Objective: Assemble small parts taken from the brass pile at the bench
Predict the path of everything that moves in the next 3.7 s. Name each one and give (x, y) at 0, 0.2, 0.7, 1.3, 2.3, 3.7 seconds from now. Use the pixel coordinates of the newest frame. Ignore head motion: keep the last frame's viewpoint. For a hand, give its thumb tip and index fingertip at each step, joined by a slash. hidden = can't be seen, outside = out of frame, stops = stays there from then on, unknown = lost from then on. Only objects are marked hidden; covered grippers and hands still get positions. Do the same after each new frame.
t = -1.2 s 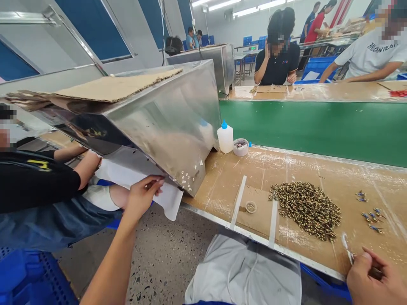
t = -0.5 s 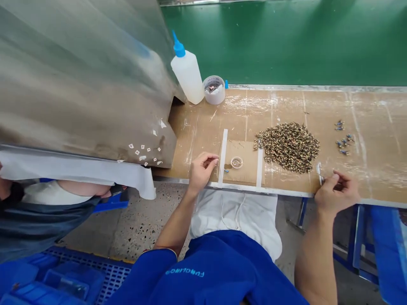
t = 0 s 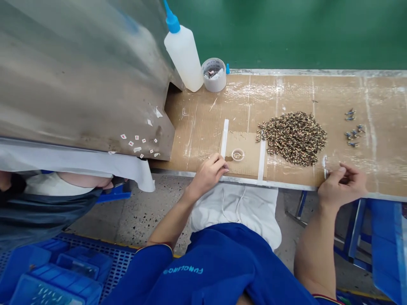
thin applicator pin: hidden hidden hidden (238, 153) (241, 164) (245, 154)
left hand: (225, 167)/(227, 169) (224, 165)/(225, 170) (230, 165)/(231, 167) (232, 168)/(229, 168) (236, 169)/(234, 171) (236, 171)/(233, 171)
right hand: (338, 171)/(338, 165) (338, 171)/(337, 166) (254, 164)/(253, 156) (240, 149)/(238, 153) (248, 160)/(244, 162) (252, 154)/(248, 154)

